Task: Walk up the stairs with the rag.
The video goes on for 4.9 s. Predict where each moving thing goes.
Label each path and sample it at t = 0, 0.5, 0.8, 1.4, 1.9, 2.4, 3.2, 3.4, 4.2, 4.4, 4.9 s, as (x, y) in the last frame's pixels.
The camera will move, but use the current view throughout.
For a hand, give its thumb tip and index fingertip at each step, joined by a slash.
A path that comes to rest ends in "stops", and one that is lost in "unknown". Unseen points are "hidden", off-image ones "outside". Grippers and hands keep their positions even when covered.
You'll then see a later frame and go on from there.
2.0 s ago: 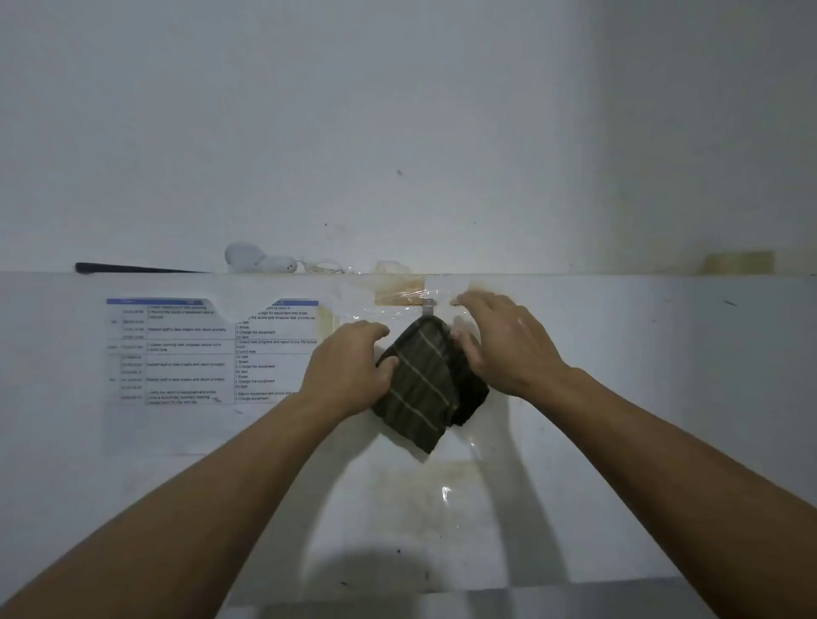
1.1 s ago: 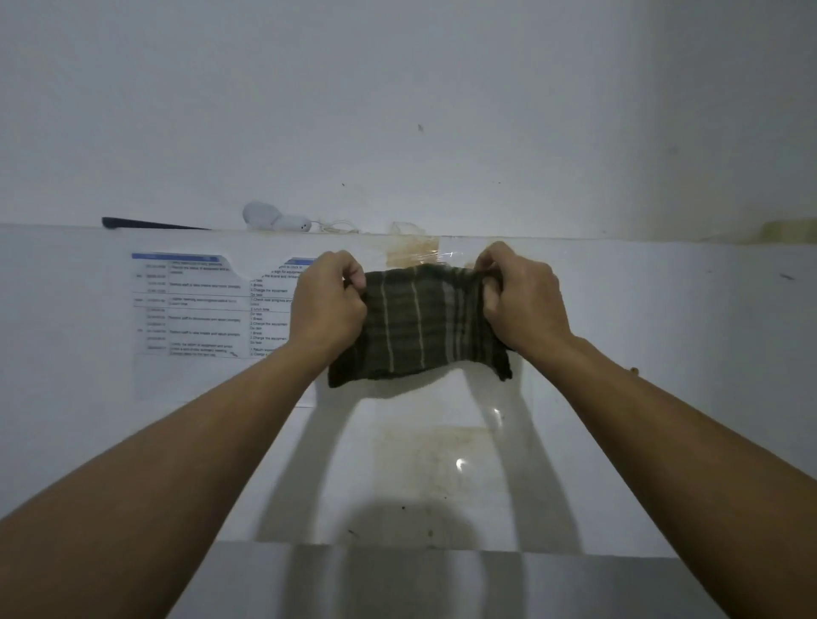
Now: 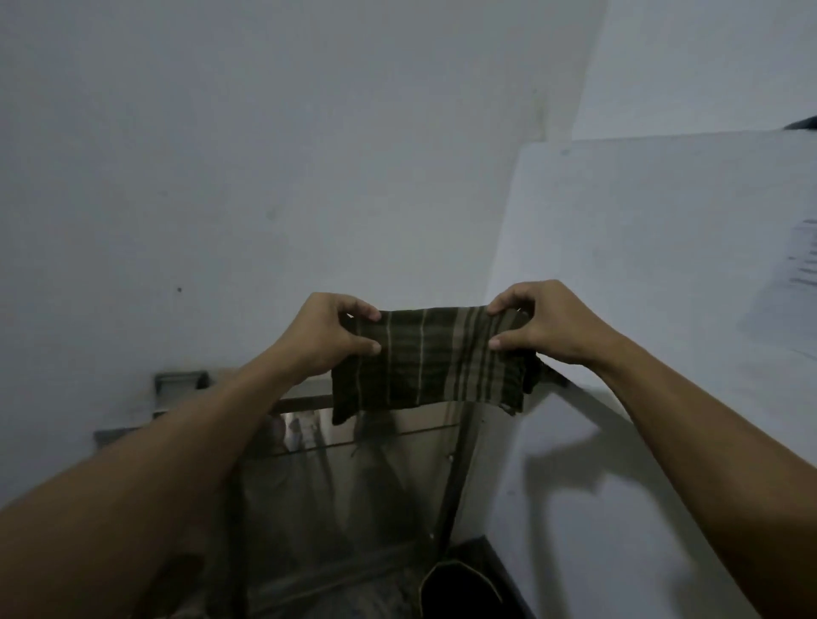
green plaid rag: (431, 357) (200, 368) (36, 421) outside hidden hidden hidden hidden hidden hidden hidden
left hand: (378, 349)/(381, 320) (128, 368)/(127, 342) outside unknown
right hand: (488, 348)/(489, 320) (259, 336)/(247, 317) (120, 367)/(97, 348) outside unknown

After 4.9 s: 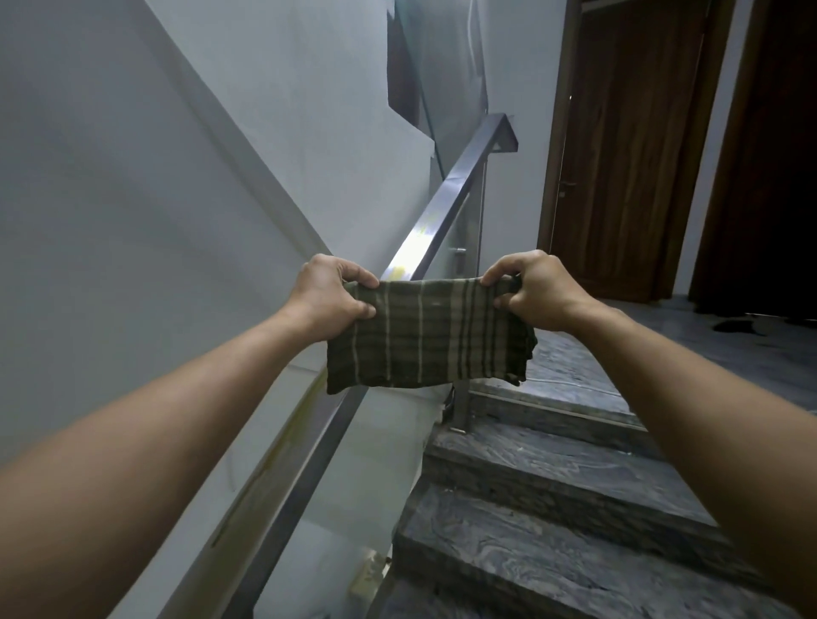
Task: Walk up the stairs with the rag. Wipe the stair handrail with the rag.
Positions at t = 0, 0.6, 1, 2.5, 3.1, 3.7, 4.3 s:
green plaid rag: (430, 332) (447, 250) (449, 228) (441, 223) (426, 243) (412, 271) (362, 356)
left hand: (377, 308)/(377, 283) (417, 241)/(408, 226) (433, 224)/(423, 214) (444, 234)/(422, 205) (434, 254)/(402, 230) (418, 287)/(390, 253) (368, 384)/(328, 340)
right hand: (496, 297)/(482, 284) (479, 210)/(467, 210) (461, 189)/(450, 190) (457, 222)/(441, 181) (441, 245)/(419, 204) (429, 263)/(403, 236) (385, 354)/(356, 312)

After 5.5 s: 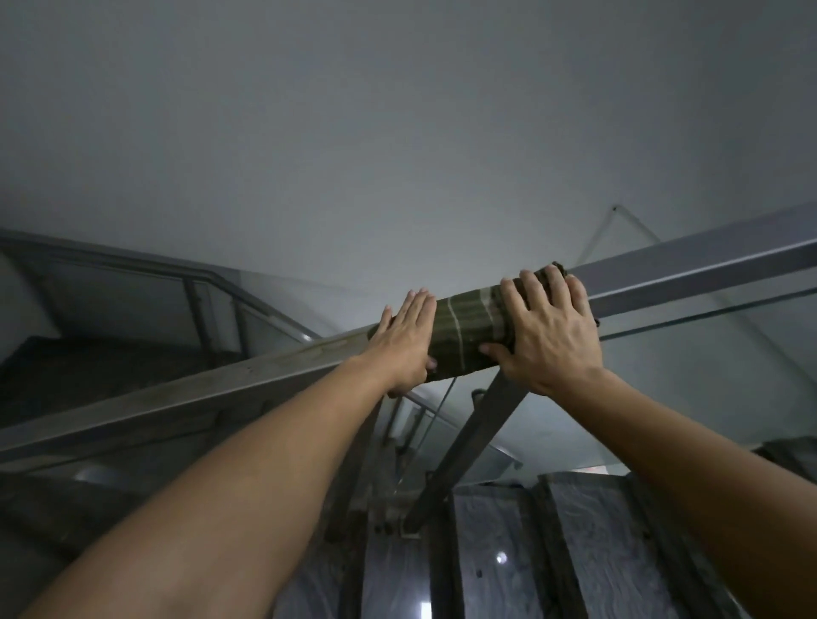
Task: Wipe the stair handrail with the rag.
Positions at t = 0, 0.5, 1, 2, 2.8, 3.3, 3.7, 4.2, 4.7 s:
green plaid rag: (468, 328) (353, 359) (273, 378) (149, 409) (43, 438) outside outside outside outside
left hand: (429, 361)/(428, 290) (320, 390)/(325, 324) (238, 408)/(248, 348) (119, 434)/(128, 380) (27, 459)/(32, 411) outside outside outside outside
right hand: (480, 348)/(510, 282) (362, 375)/(388, 319) (274, 395)/(303, 347) (149, 423)/(164, 374) (25, 458)/(58, 411) outside/(9, 425) outside outside outside

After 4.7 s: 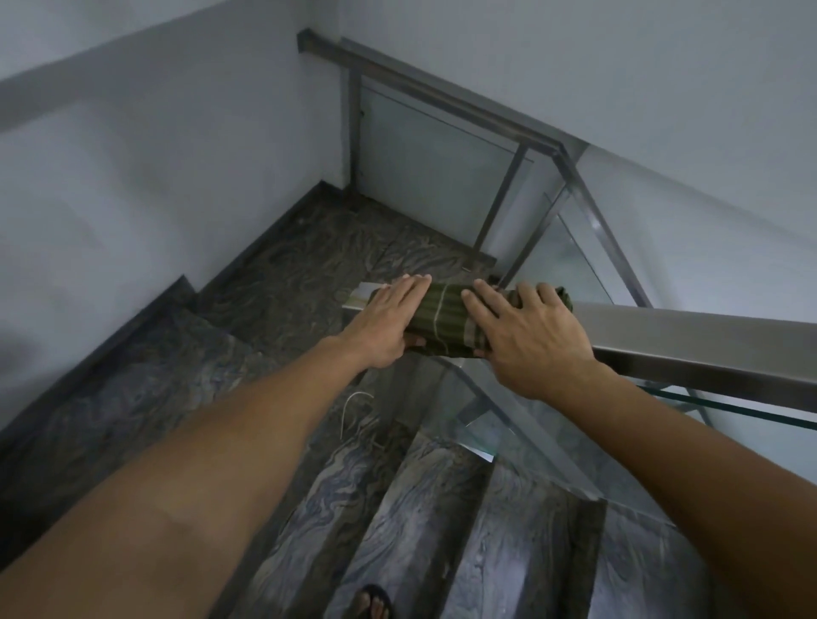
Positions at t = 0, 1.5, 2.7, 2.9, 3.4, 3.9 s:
green plaid rag: (454, 318) (382, 306) stops
left hand: (423, 337)/(425, 272) (357, 331)/(366, 272) (341, 324)/(357, 277) (343, 315)/(368, 276) (359, 306)/(381, 299) (356, 307)/(380, 309)
right hand: (470, 345)/(467, 283) (379, 326)/(389, 279) (355, 313)/(384, 279) (357, 312)/(388, 279) (345, 304)/(385, 285) (355, 300)/(383, 290)

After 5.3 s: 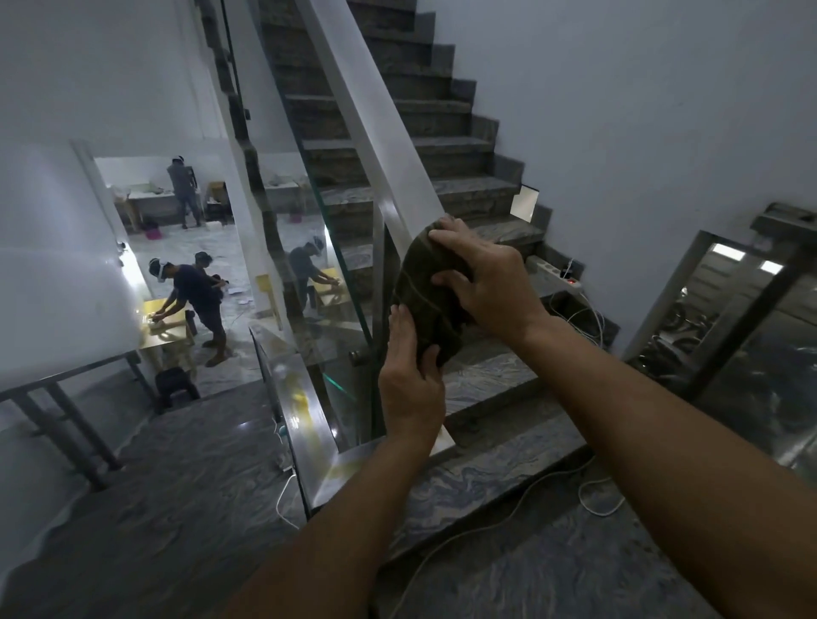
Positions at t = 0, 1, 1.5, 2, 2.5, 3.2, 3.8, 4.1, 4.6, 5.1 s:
green plaid rag: (430, 296) (424, 375) (407, 432) (381, 469) (365, 469) (338, 465) (309, 437) (302, 416) (298, 405) (303, 451)
left hand: (430, 343)/(396, 306) (403, 401)/(399, 374) (376, 439)/(382, 427) (352, 480)/(347, 447) (368, 475)/(329, 442) (328, 433)/(309, 405) (304, 403)/(299, 374) (300, 386)/(298, 360) (290, 374)/(283, 353) (288, 415)/(293, 405)
right hand: (442, 275)/(435, 233) (438, 367)/(451, 322) (423, 418)/(437, 398) (401, 458)/(401, 423) (406, 474)/(406, 436) (371, 487)/(369, 463) (297, 467)/(315, 435) (284, 454)/(305, 410) (285, 434)/(302, 394) (300, 479)/(304, 434)

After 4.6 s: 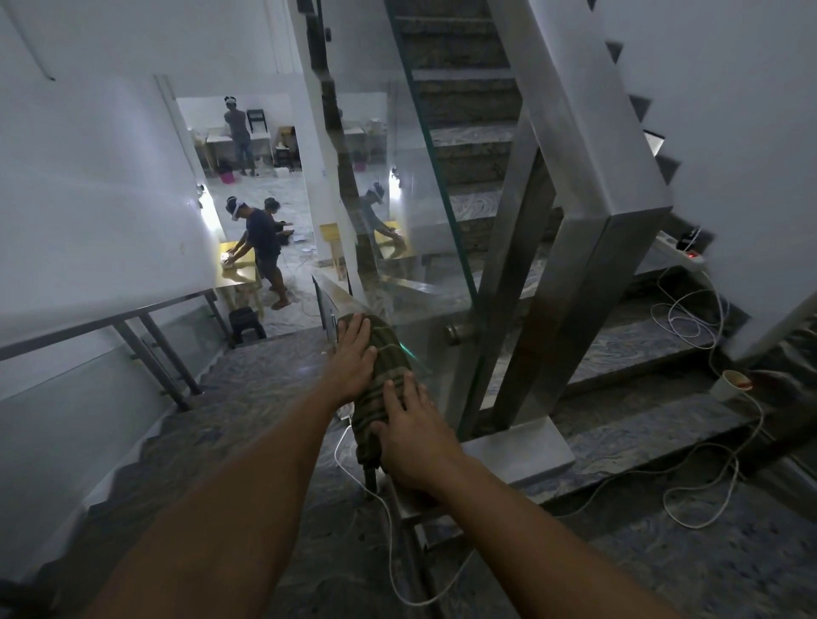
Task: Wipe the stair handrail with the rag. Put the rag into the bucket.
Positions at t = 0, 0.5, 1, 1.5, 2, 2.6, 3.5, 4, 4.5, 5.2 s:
green plaid rag: (383, 383) (391, 442) (443, 473) (504, 470) (645, 535) outside outside outside outside outside
left hand: (374, 344)/(365, 318) (374, 395)/(377, 382) (436, 468)/(390, 423) (479, 494)/(485, 443) (597, 515)/(601, 486) (765, 570)/(753, 579) outside outside outside outside
right hand: (372, 420)/(389, 372) (393, 481)/(394, 424) (496, 507)/(483, 455) (575, 484)/(558, 457) (730, 562)/(692, 538) outside outside outside outside outside

